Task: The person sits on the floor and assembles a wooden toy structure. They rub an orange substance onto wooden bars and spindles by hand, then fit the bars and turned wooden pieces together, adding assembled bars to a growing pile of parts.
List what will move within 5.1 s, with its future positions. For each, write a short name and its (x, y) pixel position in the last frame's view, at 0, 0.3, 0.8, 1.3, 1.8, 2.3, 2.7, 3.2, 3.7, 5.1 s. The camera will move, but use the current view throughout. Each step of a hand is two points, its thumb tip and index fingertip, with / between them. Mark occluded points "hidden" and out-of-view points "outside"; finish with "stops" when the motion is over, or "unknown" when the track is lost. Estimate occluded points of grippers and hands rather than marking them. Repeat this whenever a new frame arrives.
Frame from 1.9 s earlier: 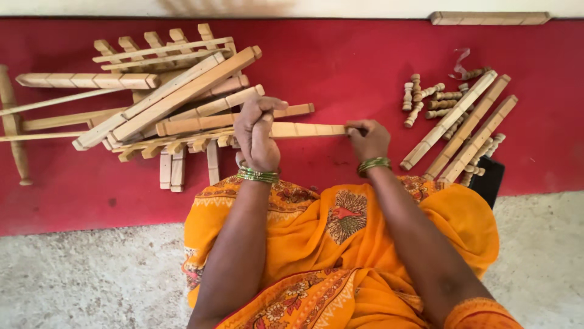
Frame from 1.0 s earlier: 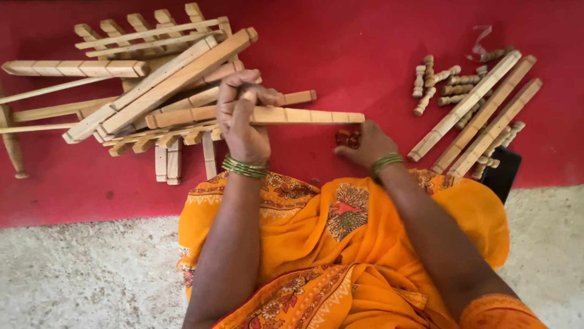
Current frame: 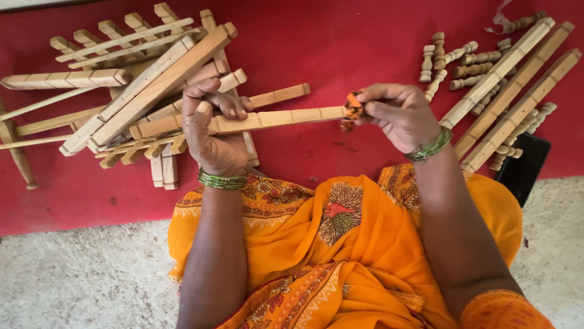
long grooved wooden bar: (278, 118) (274, 122) (247, 119) (267, 121) (256, 124) (260, 123) (251, 122) (261, 124) stops
small orange-stained rag: (352, 110) (421, 60) (388, 77) (335, 121) (318, 109) (334, 104) (318, 117) (323, 114) (336, 117) (356, 104)
left hand: (204, 107)/(211, 85) (175, 100)/(182, 90) (143, 105)/(158, 95) (164, 105)/(188, 95) (170, 112)/(192, 96) (167, 115)/(190, 95) (167, 110)/(191, 91) (168, 113)/(191, 94) (168, 111)/(194, 95) (186, 107)/(206, 99)
right hand: (369, 104)/(364, 97) (435, 56)/(446, 53) (402, 75)/(407, 65) (351, 112)/(351, 111) (317, 117)/(322, 113) (345, 100)/(344, 92) (329, 111)/(322, 113) (324, 113)/(320, 111) (341, 114)/(336, 105) (348, 104)/(346, 97)

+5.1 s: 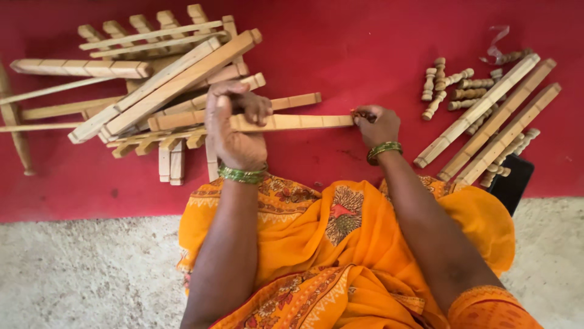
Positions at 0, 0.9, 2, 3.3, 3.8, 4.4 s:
long grooved wooden bar: (290, 122) (285, 126) (325, 154) (342, 148) (350, 143) (332, 116)
small orange-stained rag: (363, 115) (344, 115) (383, 147) (378, 146) hidden hidden
left hand: (222, 100)/(241, 95) (225, 103)/(236, 78) (305, 133)/(305, 135) (287, 155)/(295, 152) (308, 144)/(327, 152) (308, 145)/(324, 147)
right hand: (356, 116)/(355, 109) (343, 112)/(341, 109) (381, 152)/(384, 134) (383, 137)/(380, 134) (336, 156)/(333, 154) (311, 179)/(315, 175)

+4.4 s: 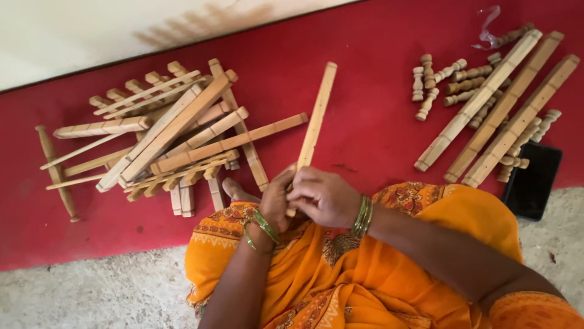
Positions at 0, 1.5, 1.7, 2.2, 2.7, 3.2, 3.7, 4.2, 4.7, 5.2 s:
long grooved wooden bar: (311, 137) (355, 140) (334, 123) (291, 113) (298, 103) (367, 140) (289, 101) (288, 95) (356, 125) (310, 100)
small orange-stained rag: hidden (424, 65) (389, 94) (302, 170) (378, 117) (462, 59) hidden hidden hidden hidden
left hand: (292, 168)/(308, 167) (313, 180)/(324, 172) (300, 170)/(313, 160) (287, 163)/(300, 150) (279, 158)/(299, 166) (319, 183)/(327, 198) (279, 167)/(293, 158) (276, 159)/(290, 157) (313, 183)/(322, 158) (289, 167)/(295, 145)
right hand: (291, 203)/(294, 199) (421, 63)/(421, 68) (350, 104)/(355, 114) (307, 172)/(307, 174) (292, 199)/(289, 191) (456, 52)/(456, 51) (284, 218)/(282, 217) (298, 208)/(295, 204) (409, 70)/(409, 69) (299, 184)/(300, 181)

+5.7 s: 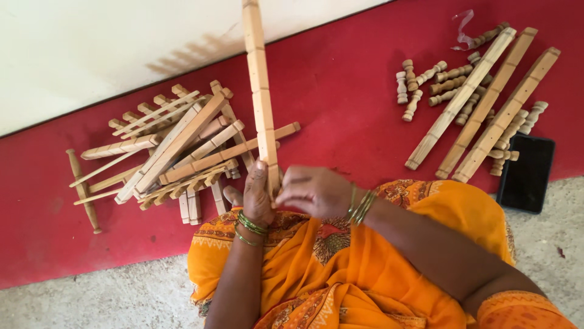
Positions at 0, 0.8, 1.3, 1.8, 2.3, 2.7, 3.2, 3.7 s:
long grooved wooden bar: (262, 99) (337, 126) (267, 103) (292, 107) (329, 123) (258, 111) (272, 109) (346, 132)
left hand: (261, 163)/(276, 150) (302, 182)/(316, 172) (273, 170)/(278, 150) (276, 167)/(292, 160) (295, 173)/(312, 174) (269, 161)/(276, 157) (267, 163)/(291, 158) (303, 180)/(317, 190)
right hand: (282, 206)/(282, 203) (372, 76)/(372, 79) (288, 192)/(288, 191) (294, 169)/(294, 168) (347, 96)/(349, 96) (287, 185)/(285, 183) (282, 199)/(282, 195) (393, 62)/(393, 65)

